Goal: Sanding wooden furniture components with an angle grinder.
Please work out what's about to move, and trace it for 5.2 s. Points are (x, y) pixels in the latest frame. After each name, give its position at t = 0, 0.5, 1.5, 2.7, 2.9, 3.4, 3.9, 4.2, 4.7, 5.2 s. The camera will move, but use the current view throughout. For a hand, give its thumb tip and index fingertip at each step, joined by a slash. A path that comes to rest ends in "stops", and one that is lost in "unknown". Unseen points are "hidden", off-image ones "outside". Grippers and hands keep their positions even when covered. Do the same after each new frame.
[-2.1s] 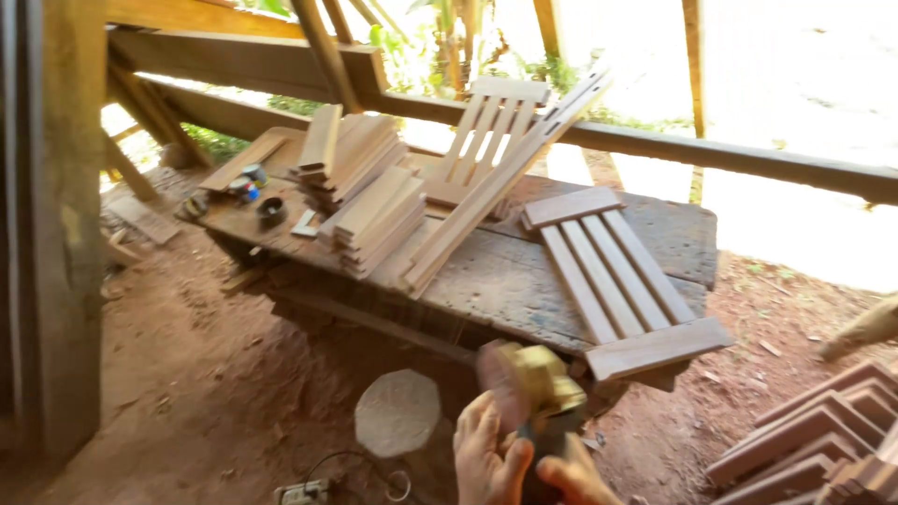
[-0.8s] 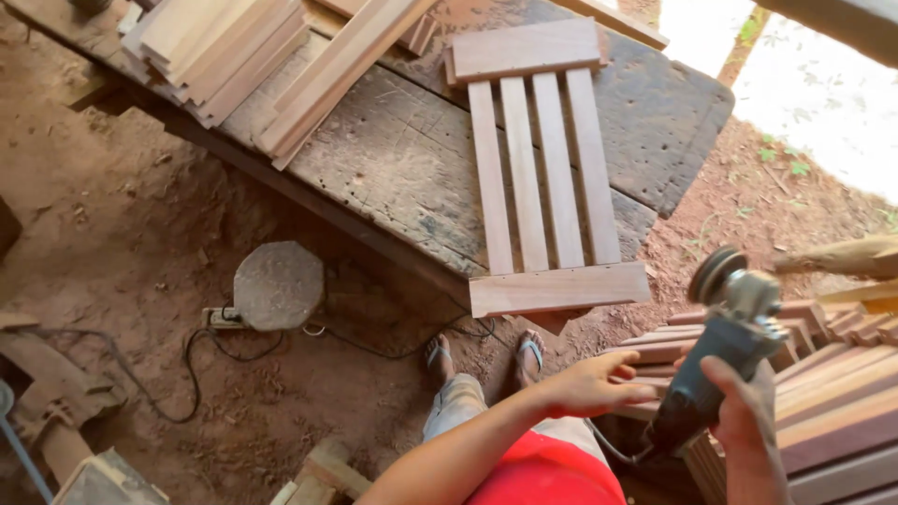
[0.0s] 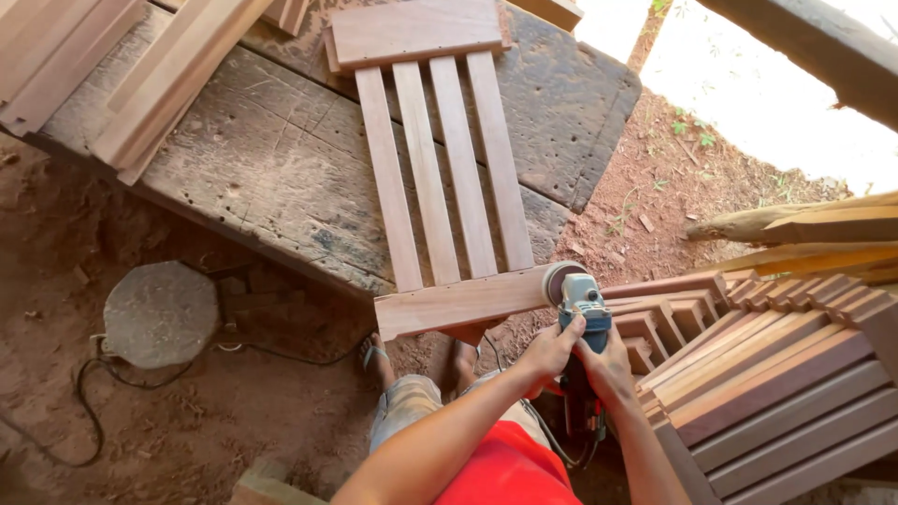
blue angle grinder: (584, 320) (579, 318) (521, 313) (459, 311) (440, 320) (467, 320) (536, 317) (554, 318) (597, 324) (553, 322)
left hand: (586, 316)/(581, 327) (578, 308)/(576, 322) (513, 310)/(528, 320) (443, 309)/(453, 320) (426, 318)/(444, 326) (454, 318)/(470, 332) (520, 312)/(539, 347) (546, 312)/(559, 339) (595, 318)/(583, 333) (549, 319)/(550, 336)
right hand: (564, 330)/(582, 318) (561, 329)/(580, 313) (502, 326)/(527, 300) (441, 330)/(469, 290) (416, 346)/(443, 302) (452, 344)/(476, 301) (519, 337)/(543, 303) (534, 336)/(557, 308) (577, 331)/(595, 322) (534, 335)/(558, 309)

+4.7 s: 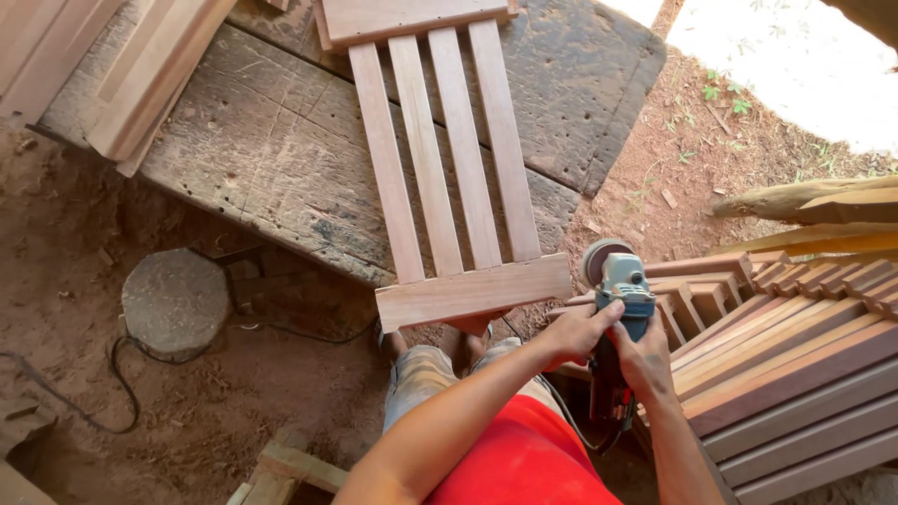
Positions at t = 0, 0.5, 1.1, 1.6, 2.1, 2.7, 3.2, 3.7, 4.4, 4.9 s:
blue angle grinder: (624, 309) (576, 307) (525, 300) (485, 302) (448, 315) (552, 308) (517, 317) (448, 319) (558, 301) (590, 293)
left hand: (622, 305)/(610, 317) (571, 307)/(574, 321) (519, 306)/(531, 328) (470, 308)/(489, 322) (439, 321)/(458, 339) (551, 315)/(554, 332) (515, 323)/(523, 338) (433, 325)/(459, 349) (548, 307)/(553, 327) (573, 293)/(572, 314)
right hand: (603, 317)/(623, 305) (556, 321)/(583, 291) (510, 320)/(536, 285) (470, 324)/(499, 283) (424, 342)/(447, 292) (529, 321)/(557, 293) (499, 335)/(527, 299) (439, 347)/(460, 299) (544, 326)/(567, 284) (581, 311)/(602, 275)

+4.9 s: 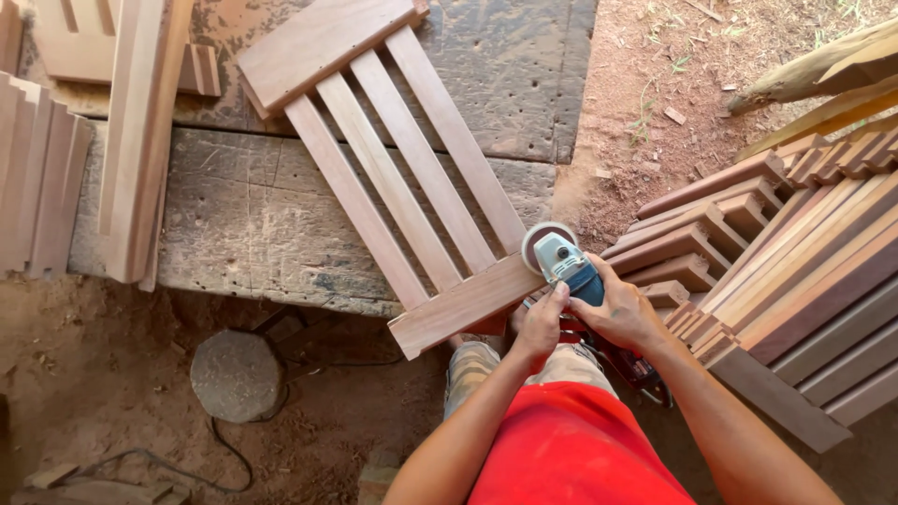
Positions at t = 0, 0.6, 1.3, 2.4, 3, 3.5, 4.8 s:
blue angle grinder: (577, 275) (605, 274) (516, 313) (424, 356) (530, 312) (577, 280) hidden
slatted wooden panel: (407, 171) (407, 171) (407, 171) (407, 171) (407, 171) (407, 171) (405, 194)
left hand: (560, 279)/(569, 298) (596, 278)/(601, 301) (508, 321)/(525, 339) (412, 377)/(446, 385) (510, 326)/(535, 342) (560, 285)/(574, 307) (397, 344)/(405, 343)
right hand: (567, 302)/(582, 253) (587, 299)/(610, 264) (503, 342)/(518, 289) (428, 388)/(432, 328) (529, 341)/(541, 291) (566, 307)/(582, 260) unknown

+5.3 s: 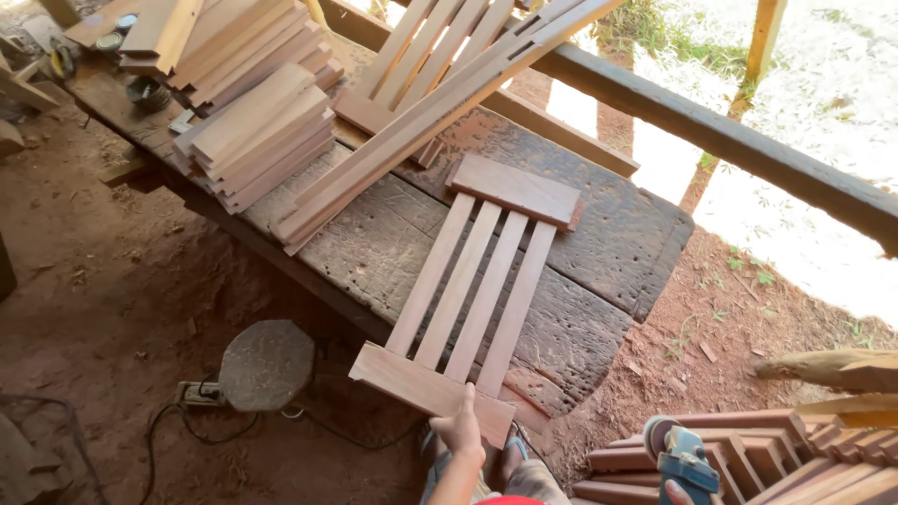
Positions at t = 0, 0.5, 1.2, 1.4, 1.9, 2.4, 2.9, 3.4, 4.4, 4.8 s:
blue angle grinder: hidden (675, 471) (642, 427) (636, 413) (590, 413) (541, 418) (518, 415) (527, 411) (482, 410) (477, 396)
slatted wooden panel: (473, 295) (481, 327) (548, 324) stops
left hand: (469, 385)/(449, 410) (436, 423)/(416, 429) (534, 407)/(536, 399) (626, 432)/(627, 445) (578, 412)/(598, 432) (536, 410)/(551, 426) (514, 415)/(522, 427) (519, 410)/(530, 424) (474, 410)/(496, 434) (461, 395)/(475, 420)

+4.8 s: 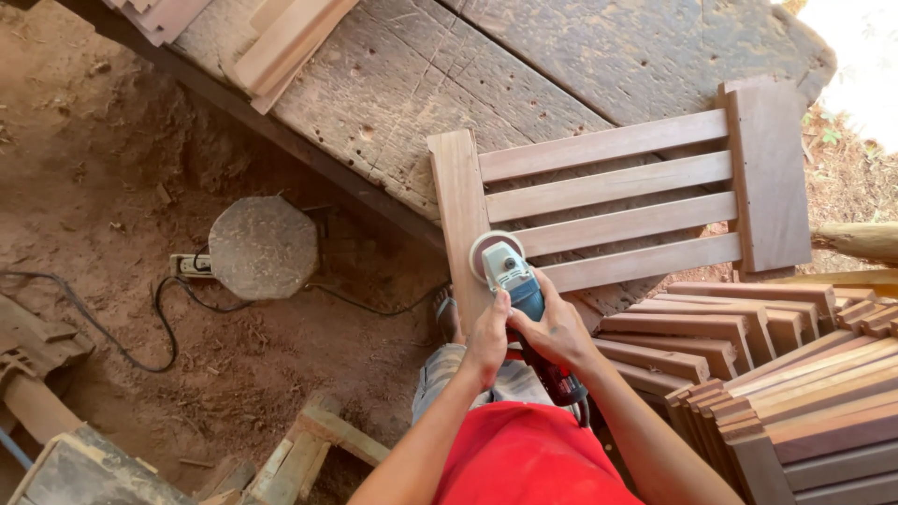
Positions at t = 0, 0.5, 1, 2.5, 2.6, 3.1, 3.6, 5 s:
blue angle grinder: (519, 289) (542, 271) (604, 271) (654, 240) (639, 225) (585, 230) (530, 236) (569, 234)
left hand: (499, 286)/(511, 309) (525, 264)/(536, 292) (600, 267)/(600, 298) (658, 232)/(642, 255) (655, 216)/(636, 248) (582, 224)/(583, 253) (521, 235)/(531, 263) (565, 227)/(563, 255)
right hand: (499, 314)/(523, 265) (524, 288)/(547, 245) (577, 285)/(599, 260) (631, 248)/(650, 232) (612, 241)/(629, 217) (566, 246)/(587, 216) (516, 251)/(534, 216) (551, 249)/(569, 227)

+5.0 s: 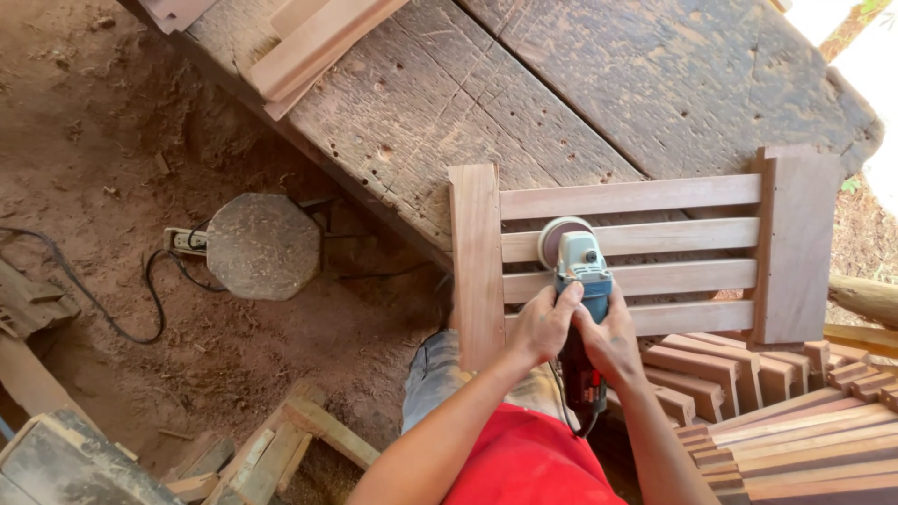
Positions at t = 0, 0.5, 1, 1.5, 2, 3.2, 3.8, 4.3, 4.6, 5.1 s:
blue angle grinder: (586, 286) (562, 274) (518, 273) (528, 280) (672, 295) (659, 294) (622, 251) (540, 238) (500, 233) (504, 218)
left hand: (585, 286)/(576, 305) (554, 270)/(558, 296) (510, 270)/(523, 292) (517, 278)/(526, 301) (678, 294)/(648, 306) (660, 294)/(646, 314) (623, 245)/(604, 265) (529, 234)/(534, 259) (494, 231)/(509, 255) (491, 212)/(502, 239)
right hand: (564, 297)/(586, 273) (543, 286)/(568, 257) (499, 288)/(526, 247) (508, 299)/(535, 257) (651, 299)/(664, 296) (631, 312)/(657, 280) (604, 256)/(620, 241) (521, 250)/(542, 221) (480, 252)/(506, 211) (484, 233)/(511, 198)

